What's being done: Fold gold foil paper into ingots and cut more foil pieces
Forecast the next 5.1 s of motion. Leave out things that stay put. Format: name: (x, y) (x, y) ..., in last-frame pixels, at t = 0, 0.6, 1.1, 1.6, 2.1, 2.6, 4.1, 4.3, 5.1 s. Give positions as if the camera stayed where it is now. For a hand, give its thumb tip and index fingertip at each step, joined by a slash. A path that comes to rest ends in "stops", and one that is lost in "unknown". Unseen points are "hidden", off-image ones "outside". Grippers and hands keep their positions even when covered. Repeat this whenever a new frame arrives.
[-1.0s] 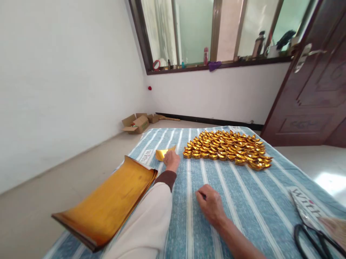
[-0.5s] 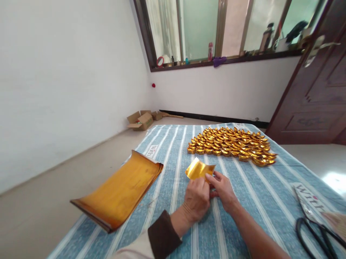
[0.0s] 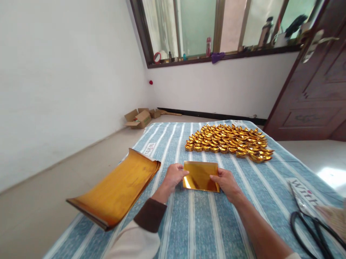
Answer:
small gold foil sheet: (201, 176) (205, 185) (204, 189) (203, 187) (204, 189) (203, 192) stops
left hand: (188, 172)/(188, 171) (186, 185)/(192, 187) (191, 199)/(194, 200) (189, 192)/(190, 179) (187, 193)/(192, 181) (210, 231)/(210, 205) (211, 234)/(210, 199) stops
right hand: (208, 176)/(206, 173) (217, 182)/(212, 182) (221, 200)/(217, 201) (215, 186)/(215, 190) (216, 189)/(217, 194) (214, 190)/(217, 193) (214, 187)/(218, 183) (214, 187)/(219, 183) (211, 191)/(210, 192)

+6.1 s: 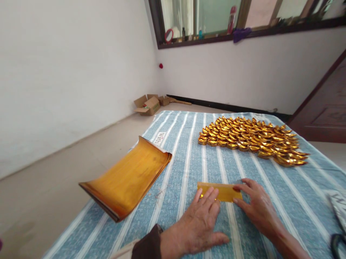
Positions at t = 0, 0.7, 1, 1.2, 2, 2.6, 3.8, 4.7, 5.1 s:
small gold foil sheet: (220, 192) (217, 192) (216, 190) (214, 189) (213, 190) (228, 185) (230, 184) stops
left hand: (230, 248)/(221, 205) (231, 244)/(223, 203) (221, 235)/(221, 200) (216, 231)/(217, 200) (197, 219)/(202, 199) (218, 222)/(220, 204) (218, 195)/(219, 196) (218, 197)/(213, 199) (219, 199)/(216, 197)
right hand: (235, 196)/(233, 188) (229, 196)/(225, 188) (225, 197)/(222, 187) (225, 197)/(222, 188) (222, 192)/(222, 188) (241, 183)/(242, 178) (218, 197)/(223, 197) (220, 199)/(222, 200) (225, 196)/(224, 201)

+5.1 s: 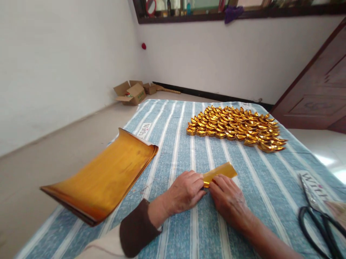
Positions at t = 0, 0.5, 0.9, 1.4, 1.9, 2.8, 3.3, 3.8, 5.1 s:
left hand: (206, 190)/(203, 189) (204, 185)/(202, 191) (204, 181)/(203, 186) (215, 211)/(215, 196) (215, 212)/(213, 193) stops
right hand: (212, 187)/(211, 191) (212, 187)/(212, 195) (211, 183)/(208, 183) (213, 181)/(208, 181) (212, 181)/(210, 187) (213, 181)/(210, 188) (212, 181)/(212, 189) stops

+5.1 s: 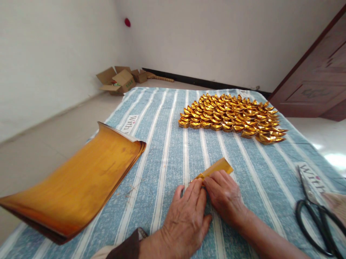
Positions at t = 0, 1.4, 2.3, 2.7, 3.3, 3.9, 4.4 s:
left hand: (211, 214)/(209, 192) (214, 214)/(209, 187) (215, 214)/(208, 186) (215, 214)/(209, 186) (215, 215)/(208, 186) (215, 218)/(210, 187) (211, 224)/(206, 188)
right hand: (206, 182)/(207, 190) (210, 180)/(213, 191) (210, 182)/(213, 190) (211, 182)/(214, 190) (213, 183)/(219, 193) (207, 183)/(208, 190) (205, 185)/(206, 189)

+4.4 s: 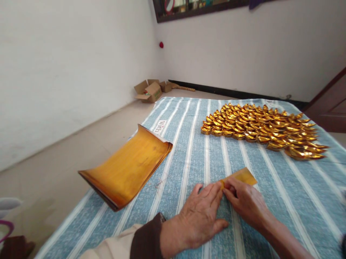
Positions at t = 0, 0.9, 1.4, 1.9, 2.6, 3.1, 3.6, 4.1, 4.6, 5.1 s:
small gold foil sheet: (236, 178) (234, 177) (233, 178) (233, 179) (228, 179) (232, 188) (225, 193) (226, 191) (220, 181) (215, 181)
left hand: (231, 225)/(227, 191) (217, 212)/(215, 188) (218, 210)/(215, 187) (216, 209)/(214, 187) (223, 202)/(225, 186) (223, 187)/(223, 185) (226, 180)/(231, 187) (227, 219)/(228, 198) (210, 191)/(215, 191) (207, 195)/(213, 189)
right hand: (225, 189)/(226, 193) (222, 185)/(227, 190) (225, 185)/(233, 192) (234, 190)/(240, 196) (232, 181)/(234, 190) (238, 182)/(243, 195) (239, 174)/(233, 172) (232, 178)/(228, 180) (227, 183)/(228, 181) (222, 189)/(221, 184)

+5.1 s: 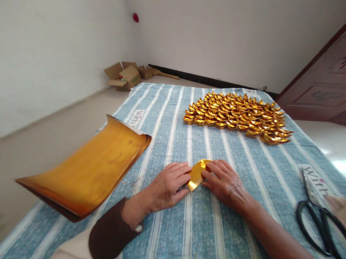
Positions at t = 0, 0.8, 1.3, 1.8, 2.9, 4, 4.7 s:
small gold foil sheet: (197, 174) (199, 170) (200, 167) (200, 166) (199, 226) (201, 245) (177, 258)
left hand: (188, 189)/(194, 182) (192, 180)/(194, 181) (192, 171)/(192, 173) (192, 170)/(190, 174) (205, 200)/(207, 194) (225, 209)/(223, 210) (207, 220)/(208, 226)
right hand: (203, 181)/(202, 176) (201, 182)/(201, 178) (201, 178)/(201, 178) (203, 178)/(194, 170) (203, 209)/(204, 221) (244, 200)/(238, 195) (307, 211)/(316, 201)

